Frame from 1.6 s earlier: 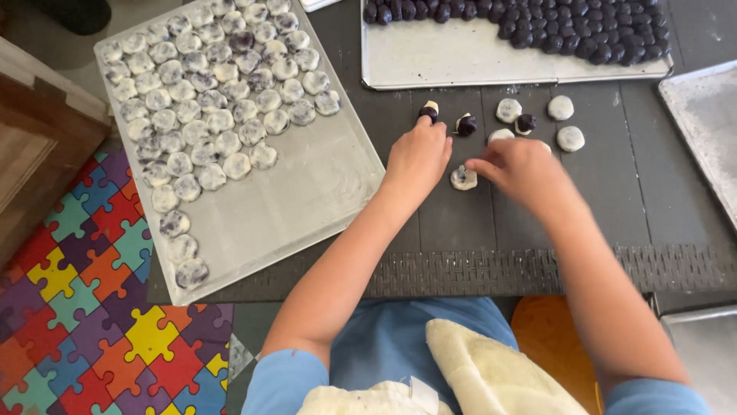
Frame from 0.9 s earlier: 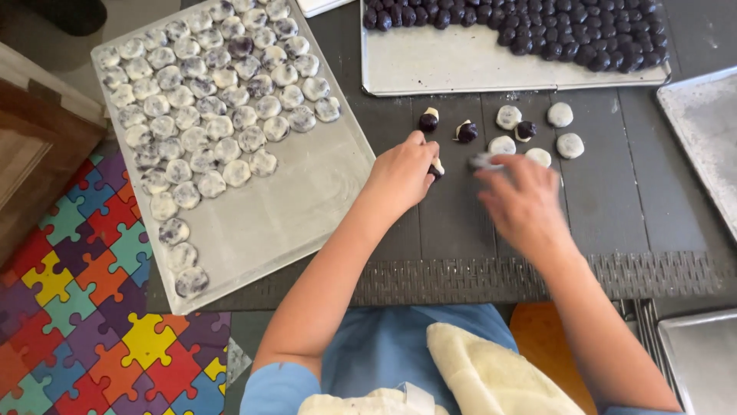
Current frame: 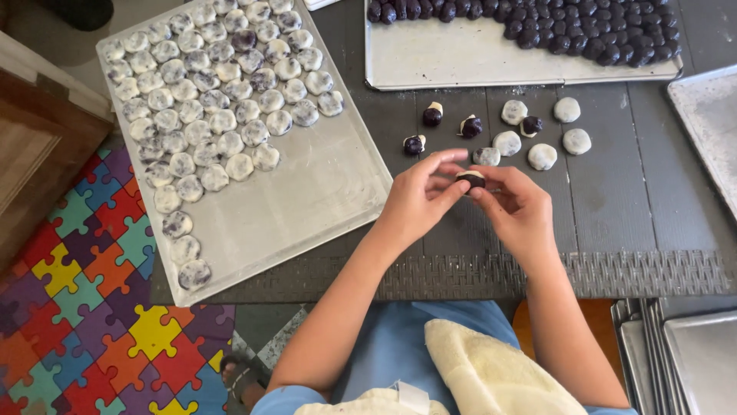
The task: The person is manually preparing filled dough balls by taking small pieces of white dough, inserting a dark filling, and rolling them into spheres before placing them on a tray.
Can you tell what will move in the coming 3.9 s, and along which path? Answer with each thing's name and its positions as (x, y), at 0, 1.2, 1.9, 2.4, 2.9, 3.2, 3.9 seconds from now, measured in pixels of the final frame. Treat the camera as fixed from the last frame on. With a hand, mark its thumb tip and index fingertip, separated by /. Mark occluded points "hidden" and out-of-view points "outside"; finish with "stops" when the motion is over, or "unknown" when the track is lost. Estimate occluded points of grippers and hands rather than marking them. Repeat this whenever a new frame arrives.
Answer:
dough piece with dark filling: (470, 180) (454, 197) (456, 194) (452, 195) (452, 195) (452, 195) (516, 161)
left hand: (466, 185)/(466, 154) (452, 195)/(448, 182) (449, 194)/(455, 181) (451, 199)/(449, 154) (460, 175)/(450, 157) (413, 140)/(410, 140) (419, 166)/(418, 142)
right hand: (473, 190)/(477, 167) (461, 211)/(461, 195) (458, 198)/(456, 182) (473, 177)/(482, 183) (457, 195)/(486, 206) (465, 179)/(481, 186) (502, 174)/(505, 161)

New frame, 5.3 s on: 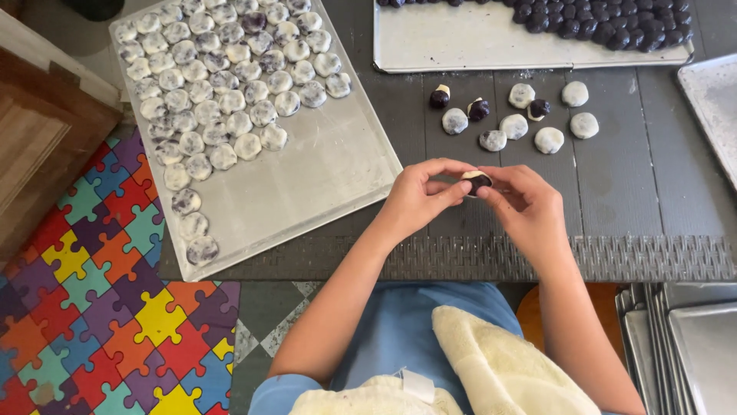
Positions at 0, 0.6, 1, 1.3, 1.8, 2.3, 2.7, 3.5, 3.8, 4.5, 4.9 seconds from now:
dough piece with dark filling: (477, 182) (468, 196) (463, 192) (463, 188) (462, 188) (470, 186) (463, 185) (468, 172) (391, 117) stops
dough piece with dark filling: (478, 110) (478, 110) (478, 110) (478, 110) (478, 110) (478, 110) (478, 110) (480, 108) (479, 119) (470, 181) (461, 191)
left hand: (473, 188)/(476, 168) (462, 192)/(462, 186) (461, 187)/(462, 179) (462, 197)/(458, 176) (461, 201)/(458, 171) (463, 185)/(468, 173) (470, 201)/(468, 169) (466, 185)/(470, 163) (445, 144)/(443, 123) (469, 184)/(469, 165) (461, 189)/(458, 177)
right hand: (480, 193)/(483, 169) (470, 195)/(469, 179) (470, 204)/(470, 194) (474, 198)/(474, 174) (470, 195)/(470, 177) (475, 184)/(475, 180) (476, 185)/(499, 199) (478, 108)/(488, 96) (473, 135)/(482, 116) (479, 181)/(476, 169) (471, 187)/(470, 179)

